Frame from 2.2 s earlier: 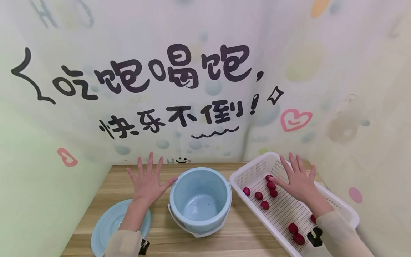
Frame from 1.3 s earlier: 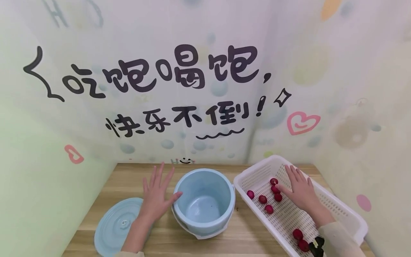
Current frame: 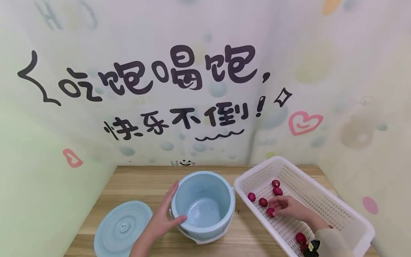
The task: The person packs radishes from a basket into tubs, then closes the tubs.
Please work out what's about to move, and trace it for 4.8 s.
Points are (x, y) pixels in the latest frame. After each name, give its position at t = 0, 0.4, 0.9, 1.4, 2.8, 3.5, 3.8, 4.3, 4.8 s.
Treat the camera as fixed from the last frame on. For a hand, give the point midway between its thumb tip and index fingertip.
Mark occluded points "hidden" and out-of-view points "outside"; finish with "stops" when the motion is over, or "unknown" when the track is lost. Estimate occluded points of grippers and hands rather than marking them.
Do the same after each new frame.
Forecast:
red radish: (271, 212) (270, 212) (269, 211) (271, 208) (254, 188) (239, 187) (234, 188) (227, 188) (194, 224)
right hand: (269, 207) (270, 211) (270, 210) (272, 207) (254, 187) (240, 185) (234, 186) (226, 187) (228, 186)

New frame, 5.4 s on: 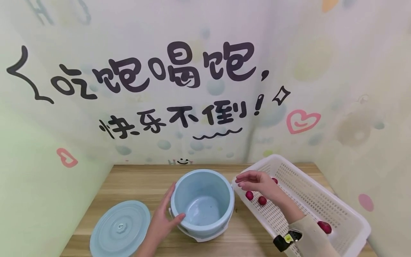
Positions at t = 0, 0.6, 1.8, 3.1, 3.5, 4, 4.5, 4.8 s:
red radish: (277, 198) (277, 198) (277, 198) (282, 204) (282, 203) (282, 194) (280, 187) (278, 185)
right hand: (238, 181) (253, 178) (273, 190) (279, 204) (279, 203) (280, 193) (279, 186) (278, 183)

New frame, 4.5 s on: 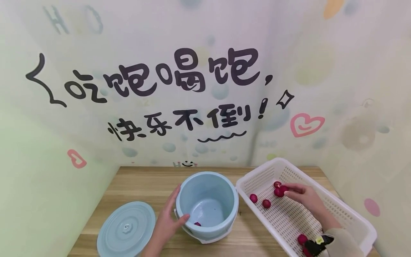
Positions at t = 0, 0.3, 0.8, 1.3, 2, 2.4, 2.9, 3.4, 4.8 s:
red radish: (283, 189) (282, 186) (276, 182) (271, 180) (256, 180) (245, 181) (235, 184) (230, 187) (223, 219)
right hand: (283, 188) (282, 185) (277, 182) (271, 179) (256, 181) (245, 181) (234, 182) (229, 185) (241, 179)

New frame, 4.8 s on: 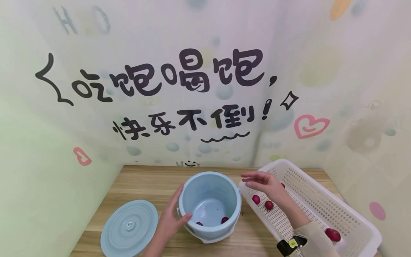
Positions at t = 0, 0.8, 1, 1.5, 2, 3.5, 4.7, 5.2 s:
right hand: (244, 180) (260, 175) (265, 174) (272, 175) (277, 178) (282, 185) (280, 195) (278, 194)

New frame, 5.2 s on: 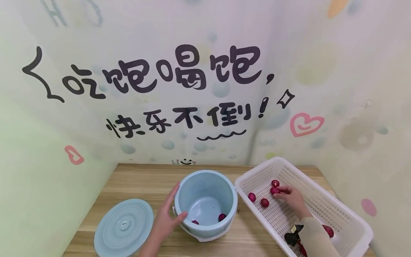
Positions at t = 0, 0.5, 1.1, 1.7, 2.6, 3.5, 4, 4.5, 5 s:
red radish: (275, 191) (275, 189) (275, 184) (274, 182) (269, 180) (259, 181) (254, 182) (247, 183) (240, 183)
right hand: (274, 192) (275, 190) (275, 186) (273, 182) (269, 180) (259, 181) (254, 182) (248, 182) (241, 182)

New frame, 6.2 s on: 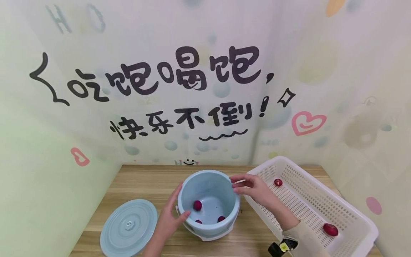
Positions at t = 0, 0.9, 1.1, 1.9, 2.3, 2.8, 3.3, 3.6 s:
right hand: (231, 184) (243, 179) (245, 179) (257, 176) (262, 176) (267, 177) (269, 181) (268, 186)

